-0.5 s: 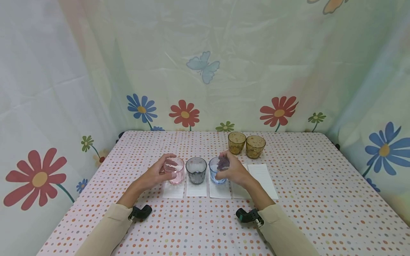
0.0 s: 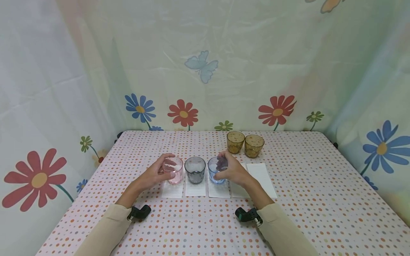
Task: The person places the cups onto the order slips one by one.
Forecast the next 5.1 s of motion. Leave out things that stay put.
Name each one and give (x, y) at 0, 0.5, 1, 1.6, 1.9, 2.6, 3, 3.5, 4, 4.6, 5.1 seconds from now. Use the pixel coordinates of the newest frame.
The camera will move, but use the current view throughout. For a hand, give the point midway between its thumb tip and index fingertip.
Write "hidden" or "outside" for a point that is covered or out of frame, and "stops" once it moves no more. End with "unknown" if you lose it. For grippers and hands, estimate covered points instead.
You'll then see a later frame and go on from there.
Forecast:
right hand: (225, 168) (223, 166) (225, 158) (233, 144) (240, 138) (243, 131) (243, 131) (243, 132) stops

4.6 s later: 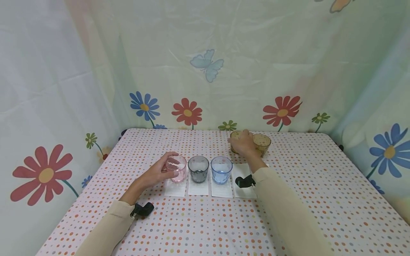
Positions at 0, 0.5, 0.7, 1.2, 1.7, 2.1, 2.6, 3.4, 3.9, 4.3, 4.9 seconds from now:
amber glass cup: (238, 141) (237, 141) (237, 141) (237, 141) (237, 142) (236, 143) (237, 144) (239, 147) (239, 151) (240, 154) (240, 159)
right hand: (247, 134) (246, 135) (246, 135) (246, 135) (246, 135) (245, 135) (245, 137) (245, 140) (245, 145) (245, 149) (246, 152)

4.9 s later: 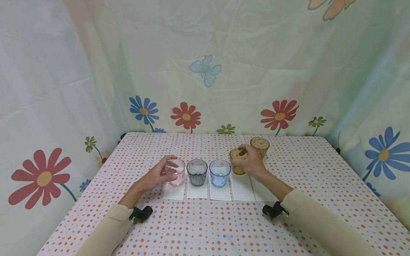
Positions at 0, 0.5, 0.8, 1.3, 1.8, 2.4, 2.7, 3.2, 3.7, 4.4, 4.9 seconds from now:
amber glass cup: (238, 161) (238, 164) (239, 165) (239, 169) (240, 171) (241, 173) stops
right hand: (244, 155) (244, 158) (245, 159) (245, 163) (246, 166) (247, 168) (247, 167) (247, 168) (246, 167) (248, 159) (252, 155)

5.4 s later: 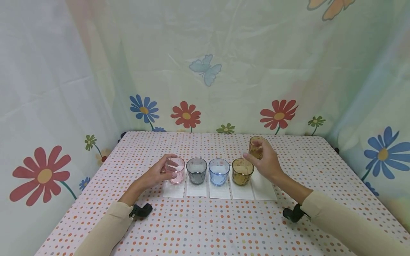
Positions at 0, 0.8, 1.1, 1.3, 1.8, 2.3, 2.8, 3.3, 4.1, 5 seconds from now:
right hand: (257, 147) (262, 142) (263, 139) (263, 138) (264, 138) (263, 138) (264, 137) (263, 138) (262, 140) (262, 142)

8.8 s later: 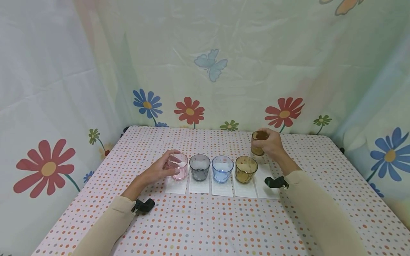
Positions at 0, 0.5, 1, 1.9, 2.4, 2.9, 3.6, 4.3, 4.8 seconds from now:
amber glass cup: (259, 143) (259, 144) (260, 146) (262, 150) (262, 151) (262, 153) (263, 155) (264, 158) (265, 160)
right hand: (264, 137) (264, 139) (264, 141) (266, 146) (266, 147) (267, 149) (267, 151) (267, 154) (269, 156)

